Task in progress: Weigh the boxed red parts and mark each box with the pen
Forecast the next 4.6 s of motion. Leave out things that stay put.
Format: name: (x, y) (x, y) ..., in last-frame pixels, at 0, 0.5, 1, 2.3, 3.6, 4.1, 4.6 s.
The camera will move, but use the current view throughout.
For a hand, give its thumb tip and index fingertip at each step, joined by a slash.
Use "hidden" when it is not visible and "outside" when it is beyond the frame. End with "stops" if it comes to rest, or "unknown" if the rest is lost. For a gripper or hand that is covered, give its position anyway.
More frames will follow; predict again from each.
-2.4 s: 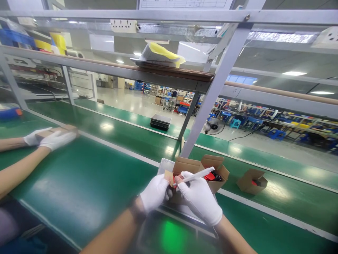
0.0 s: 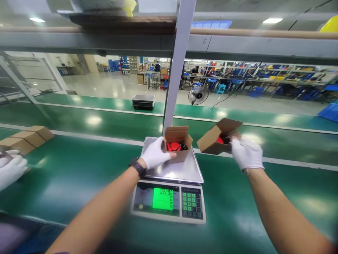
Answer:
white pen: hidden (185, 148) (163, 146) (166, 146) (229, 181) (234, 170) (179, 171)
cardboard box with red parts: (177, 145) (152, 158) (148, 153) (145, 153) (64, 152) hidden hidden
cardboard box with red parts: (219, 138) (182, 137) (182, 137) (182, 137) (182, 137) (184, 141) (159, 153)
left hand: (178, 155)/(171, 144) (144, 149)/(145, 157) (142, 149)/(145, 158) (142, 149)/(146, 157) (113, 170)/(111, 173) (187, 151)/(174, 137) (154, 152)/(148, 154)
right hand: (231, 139)/(230, 145) (168, 148)/(165, 150) (147, 148)/(152, 157) (149, 147)/(154, 157) (213, 168)/(212, 170) (220, 156)/(219, 152) (170, 164)/(166, 155)

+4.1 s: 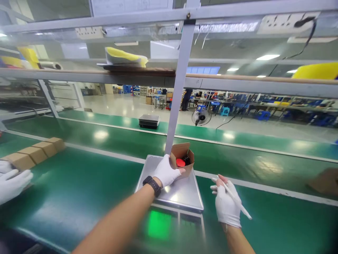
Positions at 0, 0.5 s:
white pen: (234, 197) (175, 191)
cardboard box with red parts: (182, 161) (157, 171)
left hand: (184, 171)/(173, 157) (153, 169)/(147, 172)
right hand: (218, 180)/(218, 176) (167, 183)/(164, 173)

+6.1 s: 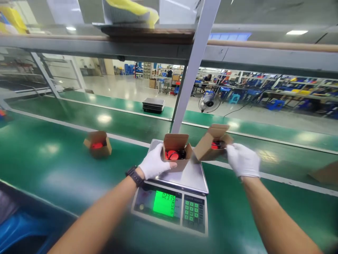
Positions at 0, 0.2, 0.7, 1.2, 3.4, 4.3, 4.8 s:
white pen: hidden (215, 153) (177, 150) (174, 149) (214, 151) (186, 147) (178, 143)
cardboard box with red parts: (176, 153) (162, 161) (147, 150) (139, 146) (20, 140) stops
cardboard box with red parts: hidden (196, 147) (194, 144) (194, 144) (194, 144) (170, 151) (168, 149)
left hand: (178, 165)/(172, 148) (167, 169)/(160, 148) (152, 150)/(155, 159) (151, 150)/(155, 158) (117, 162)/(117, 165) (158, 146)/(162, 155) (158, 145)/(161, 154)

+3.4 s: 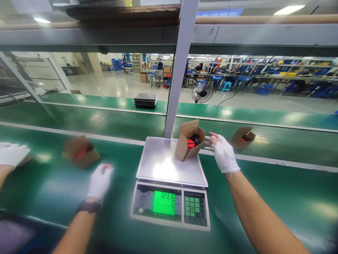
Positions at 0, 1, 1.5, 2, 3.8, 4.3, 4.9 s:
white pen: (210, 144) (180, 145) (171, 140) (172, 140) hidden hidden (228, 174)
cardboard box with red parts: (190, 141) (163, 151) (161, 150) (160, 150) (71, 148) stops
cardboard box with red parts: (243, 138) (243, 138) (243, 138) (243, 138) (213, 128) (169, 151) (169, 151)
left hand: (110, 166)/(111, 169) (151, 146)/(156, 154) (151, 145)/(155, 154) (151, 145)/(156, 154) (102, 160)/(102, 165) (115, 175)/(115, 177) (116, 172)/(114, 179)
right hand: (212, 137)/(209, 133) (161, 146)/(163, 156) (157, 144)/(161, 154) (158, 143)/(161, 154) (221, 121)/(223, 123) (215, 147)/(212, 146) (215, 169)/(211, 174)

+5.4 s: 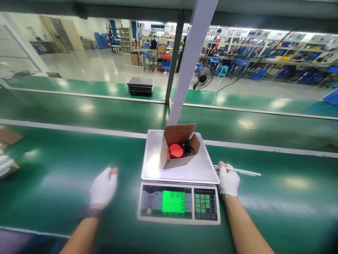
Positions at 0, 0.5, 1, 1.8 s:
white pen: (239, 171) (230, 179) (205, 147) (190, 135)
left hand: (116, 168)/(114, 177) (168, 154)/(158, 155) (160, 143)/(165, 151) (160, 143)/(166, 150)
right hand: (220, 161)/(219, 166) (198, 161)/(193, 153) (179, 149)/(178, 157) (171, 140)/(174, 152)

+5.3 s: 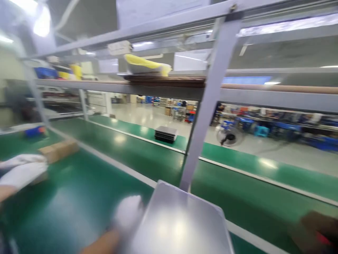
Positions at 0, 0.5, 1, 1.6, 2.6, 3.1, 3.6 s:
white pen: hidden hidden outside outside (184, 206) stops
cardboard box with red parts: hidden hidden (184, 218) (184, 218) (176, 209) stops
left hand: (141, 204)/(140, 208) (139, 203)/(137, 204) (134, 204)/(132, 209) (117, 229)/(118, 234) (155, 205)/(159, 216) (155, 204)/(162, 213) (155, 205)/(163, 209)

